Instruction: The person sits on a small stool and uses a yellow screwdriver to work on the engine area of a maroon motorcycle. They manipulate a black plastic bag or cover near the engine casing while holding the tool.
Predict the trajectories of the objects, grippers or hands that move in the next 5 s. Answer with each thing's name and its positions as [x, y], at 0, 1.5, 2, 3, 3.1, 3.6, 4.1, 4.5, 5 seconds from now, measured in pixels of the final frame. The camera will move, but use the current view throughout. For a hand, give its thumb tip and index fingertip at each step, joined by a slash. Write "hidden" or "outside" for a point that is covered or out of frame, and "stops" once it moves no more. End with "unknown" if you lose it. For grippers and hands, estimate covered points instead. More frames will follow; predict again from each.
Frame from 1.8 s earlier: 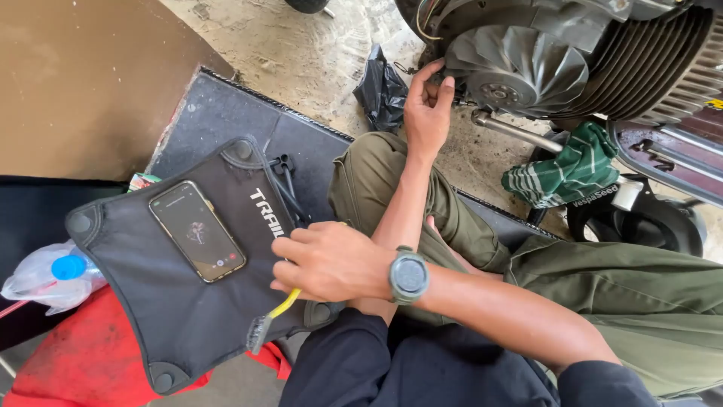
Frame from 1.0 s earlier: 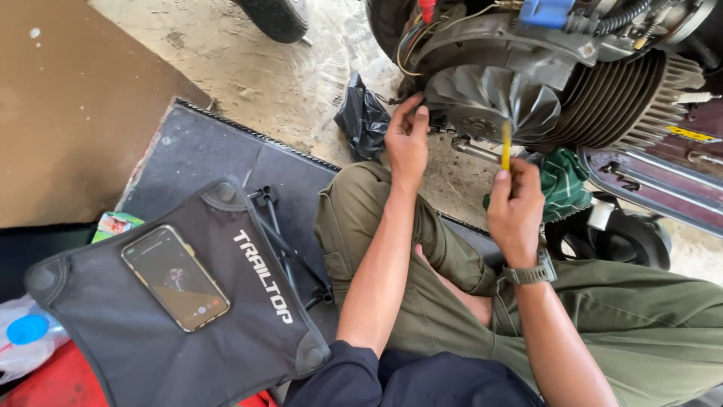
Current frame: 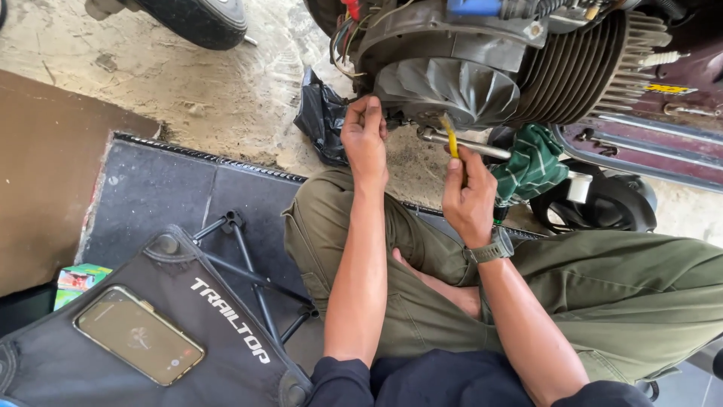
yellow-handled wire brush: [453, 145] [439, 138] [437, 138] [455, 142] [449, 139] [453, 136] [461, 140] [472, 145] [471, 156]
left hand: [373, 101]/[377, 100] [355, 107]/[367, 104] [355, 109]/[368, 105] [357, 110]/[366, 103] [357, 110]/[365, 104] [359, 108]/[361, 103] [355, 109]/[351, 100] stops
right hand: [460, 162]/[452, 151] [445, 157]/[439, 141] [442, 155]/[436, 143] [460, 155]/[460, 155] [454, 153]/[455, 152] [460, 150]/[464, 148] [471, 153]/[473, 152] [483, 153]/[489, 154] [483, 176]/[482, 159]

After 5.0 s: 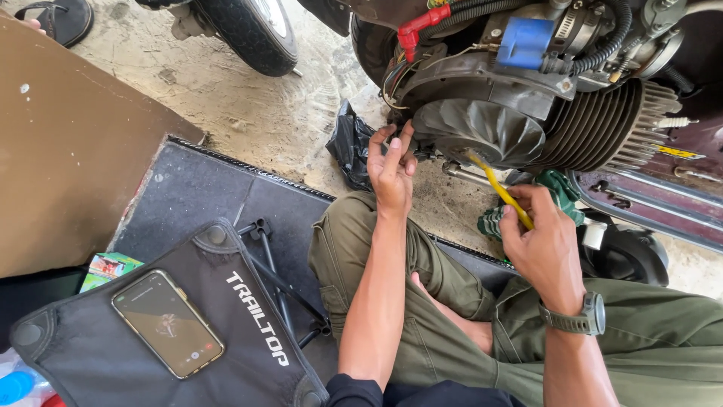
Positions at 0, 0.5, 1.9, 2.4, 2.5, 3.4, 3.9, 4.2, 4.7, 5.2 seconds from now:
yellow-handled wire brush: [499, 189] [502, 180] [481, 155] [479, 154] [478, 150] [467, 149] [477, 149] [475, 149] [465, 147] [478, 150]
left hand: [395, 139]/[389, 126] [388, 134]/[383, 123] [415, 133]/[411, 130] stops
right hand: [510, 208]/[510, 193] [514, 199]/[513, 183] [497, 181]/[492, 173] [498, 180]/[486, 170] [493, 174]/[484, 164] [481, 176]/[474, 163] [491, 176]/[485, 163] [491, 176]/[483, 166] [482, 173]/[475, 163] [494, 175]/[485, 163]

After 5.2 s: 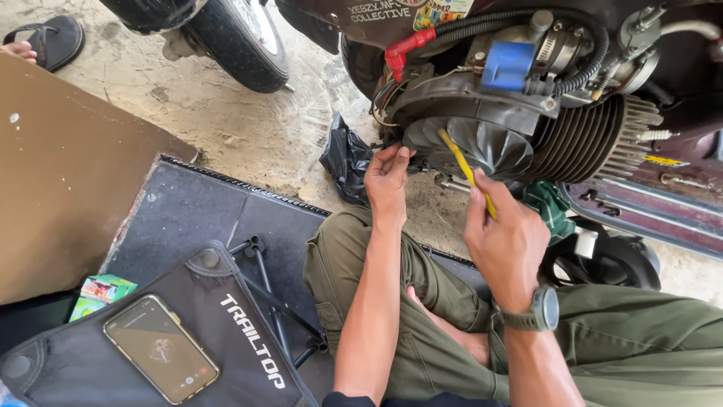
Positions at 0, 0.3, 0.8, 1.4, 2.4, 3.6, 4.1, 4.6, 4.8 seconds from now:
yellow-handled wire brush: [465, 167] [462, 164] [456, 166] [467, 171] [451, 159] [451, 156] [456, 159] [481, 183] [474, 176]
right hand: [482, 192]/[473, 180] [477, 188]/[468, 181] [470, 191]/[462, 178] [478, 197]/[474, 188] [464, 181]/[458, 172] [462, 179]/[457, 167] [468, 179]/[462, 169] [488, 207]/[484, 195] [485, 200]/[478, 187]

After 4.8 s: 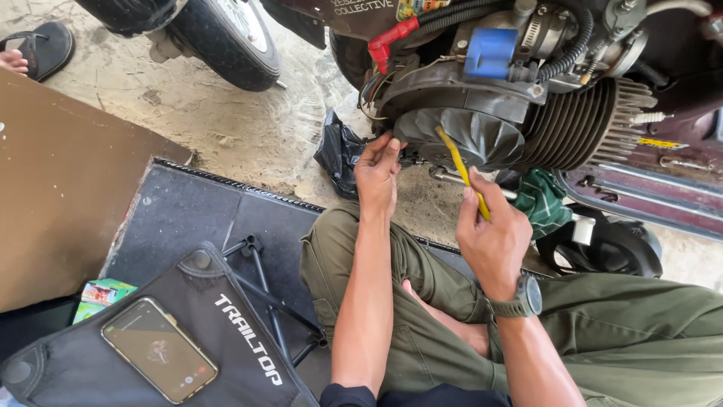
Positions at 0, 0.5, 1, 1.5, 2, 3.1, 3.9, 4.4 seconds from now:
yellow-handled wire brush: [461, 167] [472, 179] stops
right hand: [473, 191]/[466, 178] [484, 202]/[480, 192] stops

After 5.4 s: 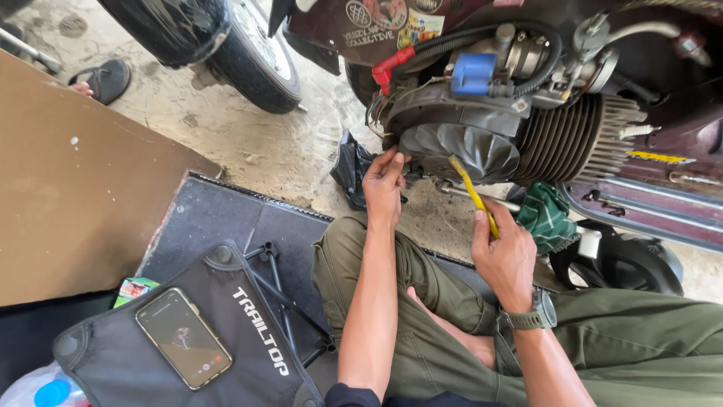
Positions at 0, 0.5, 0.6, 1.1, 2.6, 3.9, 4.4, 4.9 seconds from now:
yellow-handled wire brush: [472, 192] [477, 198] [476, 198] [481, 199] [477, 197] [474, 194] [476, 199] [476, 210]
right hand: [482, 214]/[478, 200] [483, 218]/[478, 203] [485, 220]/[483, 206] [492, 224]/[490, 205] [485, 223]/[479, 198] [484, 221]/[483, 211] [487, 225]/[483, 211] [483, 233]/[484, 221]

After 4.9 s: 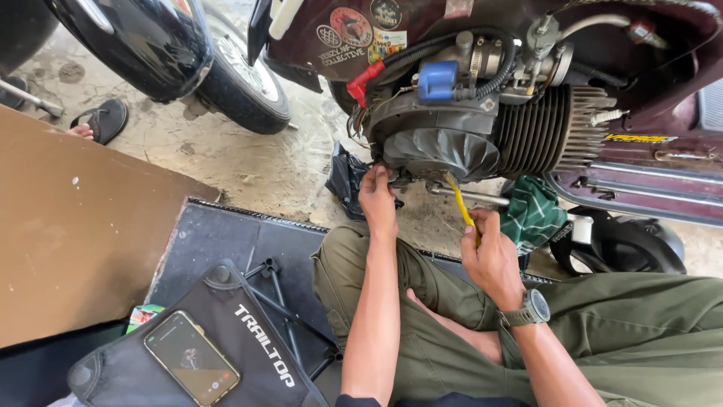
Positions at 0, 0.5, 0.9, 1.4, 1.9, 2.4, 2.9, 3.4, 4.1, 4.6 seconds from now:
yellow-handled wire brush: [463, 208] [309, 378] outside outside outside [474, 220] [459, 191] [449, 186] [455, 186] [470, 192]
right hand: [472, 230]/[472, 218] [308, 351]/[326, 342] [274, 398]/[268, 388] [264, 394]/[275, 387] [284, 387]/[287, 372] [477, 233]/[477, 235] [467, 202]/[463, 203] [458, 195]/[455, 197] [468, 197]/[461, 201] [482, 203]/[472, 206]

